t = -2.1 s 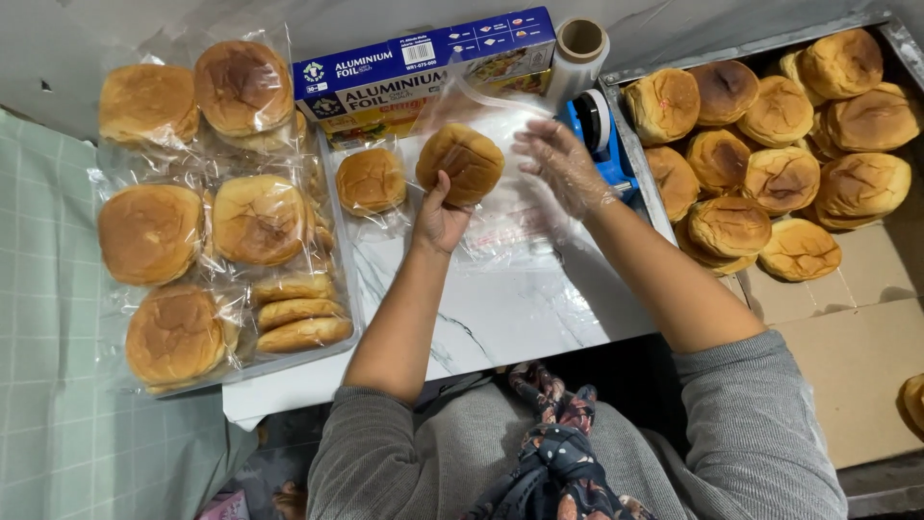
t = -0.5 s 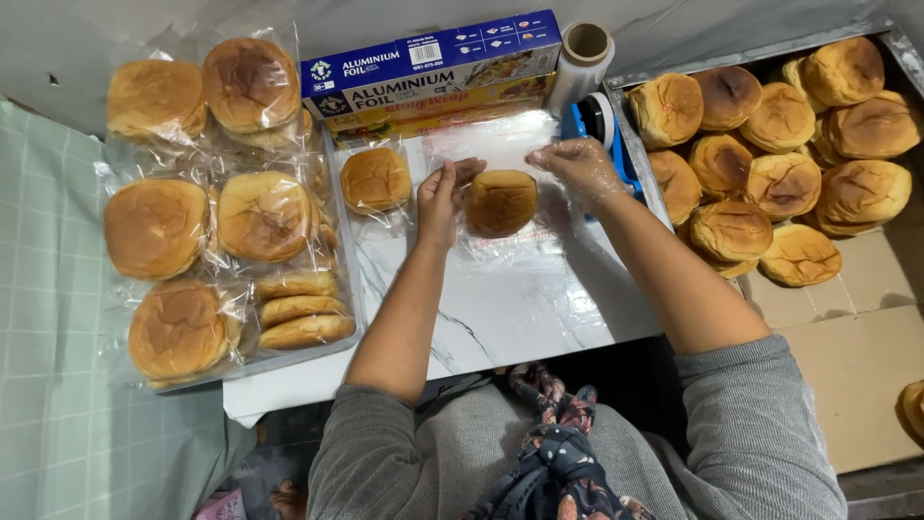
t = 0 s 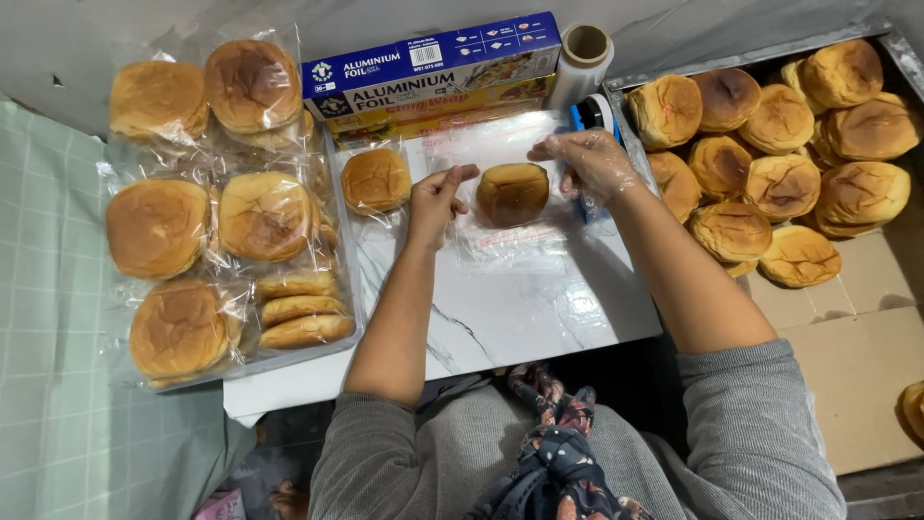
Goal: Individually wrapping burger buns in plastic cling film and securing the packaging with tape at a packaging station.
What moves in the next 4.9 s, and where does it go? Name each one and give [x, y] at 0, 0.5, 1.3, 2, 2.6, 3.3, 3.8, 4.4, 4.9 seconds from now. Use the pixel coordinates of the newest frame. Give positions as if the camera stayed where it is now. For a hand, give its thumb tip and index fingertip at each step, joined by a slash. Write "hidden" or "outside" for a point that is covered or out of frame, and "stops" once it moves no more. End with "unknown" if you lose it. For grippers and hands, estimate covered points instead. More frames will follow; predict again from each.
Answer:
golden-brown burger bun: [513, 194] [489, 157] [498, 175] [495, 170] [507, 158] [490, 201] [503, 220] [498, 216] [466, 177]
clear plastic bag: [511, 188] [490, 161] [498, 178] [495, 173] [507, 160] [490, 198] [503, 219] [498, 216] [466, 173]
left hand: [459, 165]/[471, 166] [443, 163]/[459, 161] [460, 181]/[449, 161] [460, 176]/[453, 161] [490, 184]/[445, 143] [496, 201]/[495, 176] [507, 219]/[509, 201] [502, 214]/[503, 191] [462, 173]/[460, 165]
right hand: [546, 139]/[539, 145] [528, 153]/[523, 152] [543, 177]/[560, 185] [503, 196]/[490, 173] [510, 180]/[514, 150] [511, 185]/[521, 171] [525, 175]/[530, 179] [529, 151]/[541, 164] [506, 207]/[503, 171]

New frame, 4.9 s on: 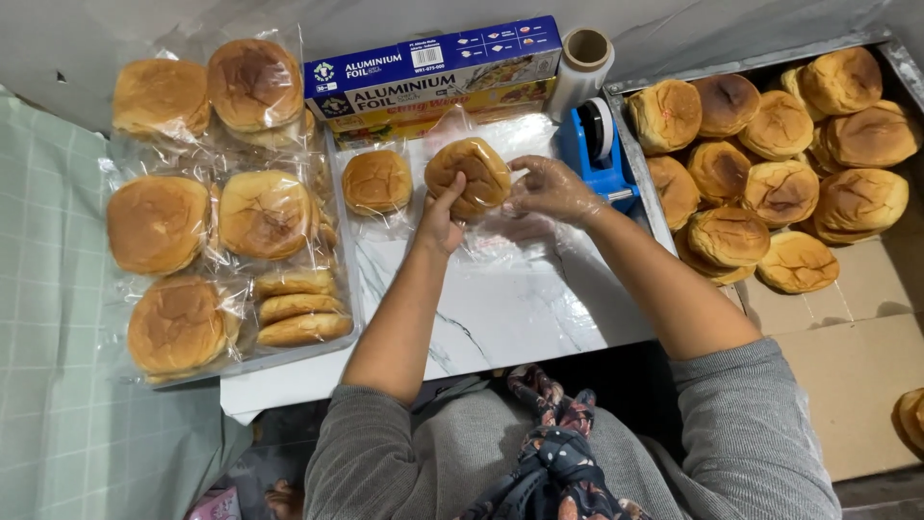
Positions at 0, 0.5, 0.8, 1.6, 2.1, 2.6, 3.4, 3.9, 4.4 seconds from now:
golden-brown burger bun: [468, 178] [460, 174] [449, 169] [247, 275] [151, 340] [159, 309] [131, 196] [150, 194] [140, 203]
clear plastic bag: [468, 173] [459, 169] [448, 164] [246, 275] [150, 341] [159, 309] [130, 196] [149, 194] [137, 204]
left hand: [464, 174]/[461, 166] [453, 171]/[451, 159] [451, 170]/[440, 159] [182, 323]/[214, 279] [90, 377]/[111, 342] [154, 325]/[78, 359] [135, 208]/[38, 226] [146, 209]/[99, 177] [298, 224]/[230, 209]
right hand: [507, 208]/[504, 172] [514, 190]/[515, 195] [531, 205]/[531, 201] [520, 221]/[533, 192] [518, 215]/[535, 192] [518, 225]/[529, 194] [524, 224]/[530, 215] [520, 221]/[529, 199] [539, 210]/[536, 199]

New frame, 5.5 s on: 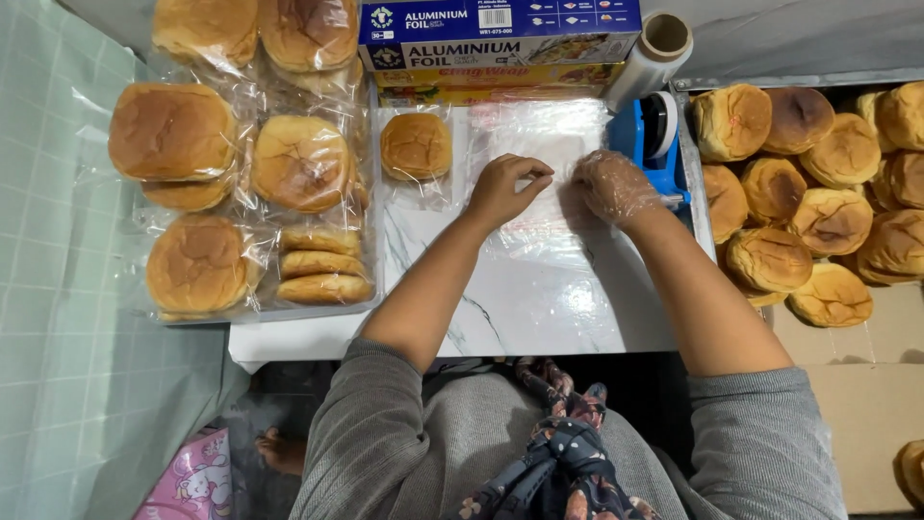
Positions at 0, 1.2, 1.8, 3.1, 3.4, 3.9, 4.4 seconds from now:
clear plastic bag: [537, 181] [554, 178] [580, 146] [582, 193] [582, 190] [577, 195] [581, 198]
left hand: [548, 180]/[550, 174] [532, 152]/[541, 148] [579, 211]/[598, 192] [531, 160]/[541, 136] [539, 163]/[547, 145] [537, 163]/[543, 133] [535, 162]/[545, 134]
right hand: [583, 185]/[572, 182] [556, 178]/[550, 179] [594, 140]/[581, 104] [566, 160]/[539, 138] [561, 164]/[543, 134] [550, 171]/[530, 152] [554, 159]/[536, 147]

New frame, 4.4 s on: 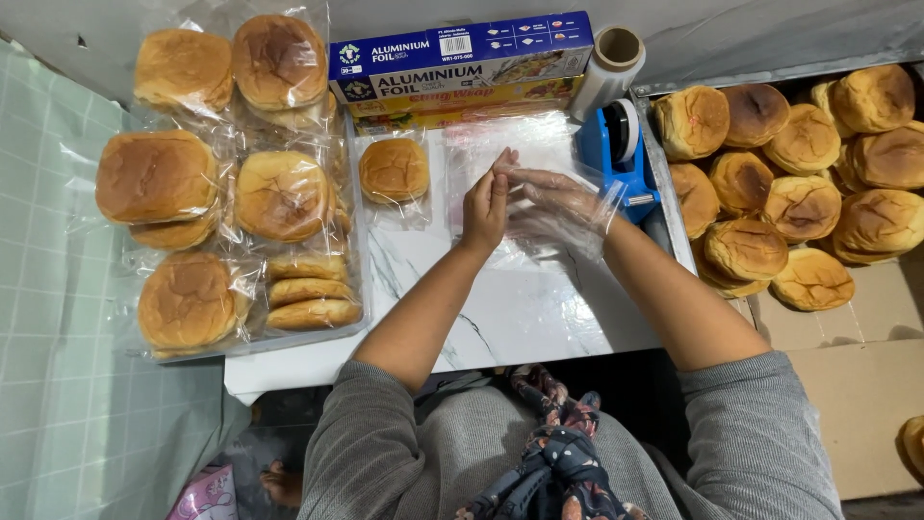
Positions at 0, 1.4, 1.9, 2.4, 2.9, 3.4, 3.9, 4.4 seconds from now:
pale golden burger bun: [811, 279] [811, 279] [803, 281] [860, 275] [634, 150] [569, 177] [534, 187] [511, 174]
clear plastic bag: [552, 207] [531, 175] [535, 171] [532, 175] [532, 175] [563, 182] [557, 185] [542, 167]
left hand: [502, 176]/[511, 149] [477, 166]/[487, 144] [476, 164]/[486, 142] [474, 168]/[484, 145] [472, 167]/[485, 146] [498, 170]/[508, 150] [515, 180]/[515, 160] [487, 156]/[503, 155]
right hand: [520, 172]/[504, 162] [876, 200]/[889, 223] [781, 276]/[844, 276] [849, 267]/[903, 263] [654, 143]/[681, 89] [552, 179]/[572, 132] [564, 192]/[572, 142] [621, 112]/[596, 116]

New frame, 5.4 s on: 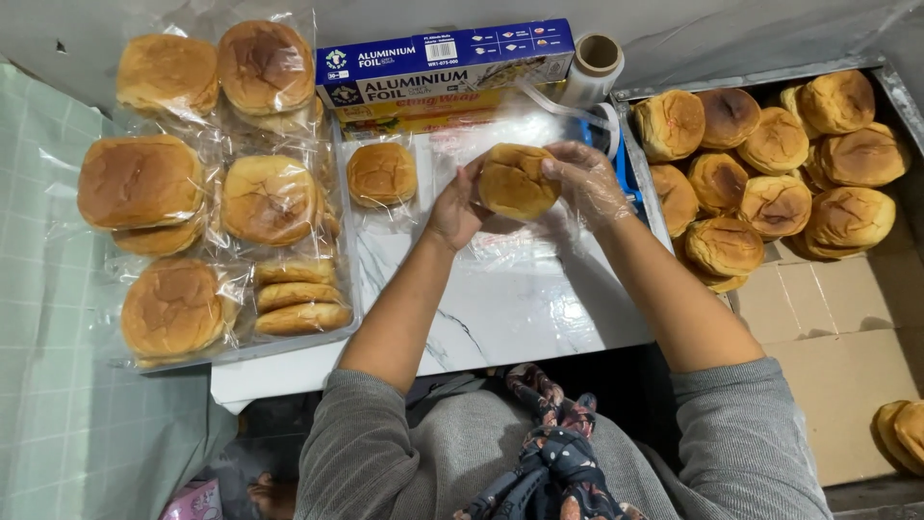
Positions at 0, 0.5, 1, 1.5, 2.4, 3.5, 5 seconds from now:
pale golden burger bun: [518, 182] [517, 207] [504, 206] [518, 183] [503, 179] [512, 171] [456, 163]
clear plastic bag: [534, 159] [517, 199] [505, 199] [518, 180] [504, 180] [509, 174] [454, 156]
left hand: [460, 163]/[495, 149] [496, 171]/[503, 167] [474, 156]/[491, 159] [473, 155]/[479, 164] [464, 165]/[460, 188] [488, 177]/[488, 194] [449, 154]/[452, 148]
right hand: [538, 160]/[543, 147] [529, 191]/[531, 169] [544, 166]/[545, 159] [562, 148]/[559, 152] [550, 169]/[560, 184] [530, 188]/[522, 175] [523, 205]/[525, 205]

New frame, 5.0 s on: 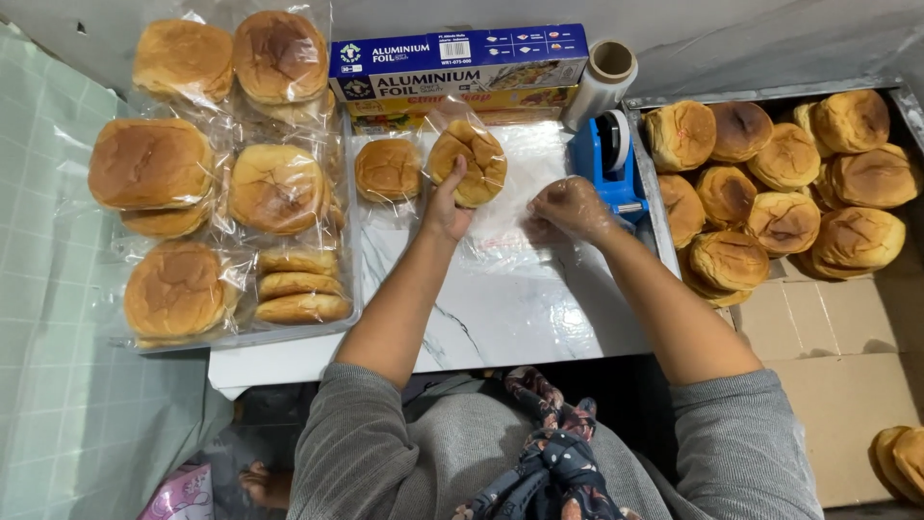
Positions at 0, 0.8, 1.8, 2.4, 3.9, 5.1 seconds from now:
pale golden burger bun: [466, 163] [411, 185] [137, 278] [166, 269] [156, 281] [156, 281]
clear plastic bag: [465, 156] [405, 180] [137, 278] [163, 271] [156, 281] [156, 281]
left hand: [460, 153]/[463, 148] [385, 180]/[398, 165] [138, 273]/[41, 286] [186, 260]/[139, 243] [482, 174]/[490, 159] [511, 181]/[513, 181]
right hand: [531, 208]/[533, 209] [519, 222]/[531, 200] [525, 221]/[527, 198] [528, 222]/[530, 197] [536, 234]/[531, 206] [525, 198]/[529, 177]

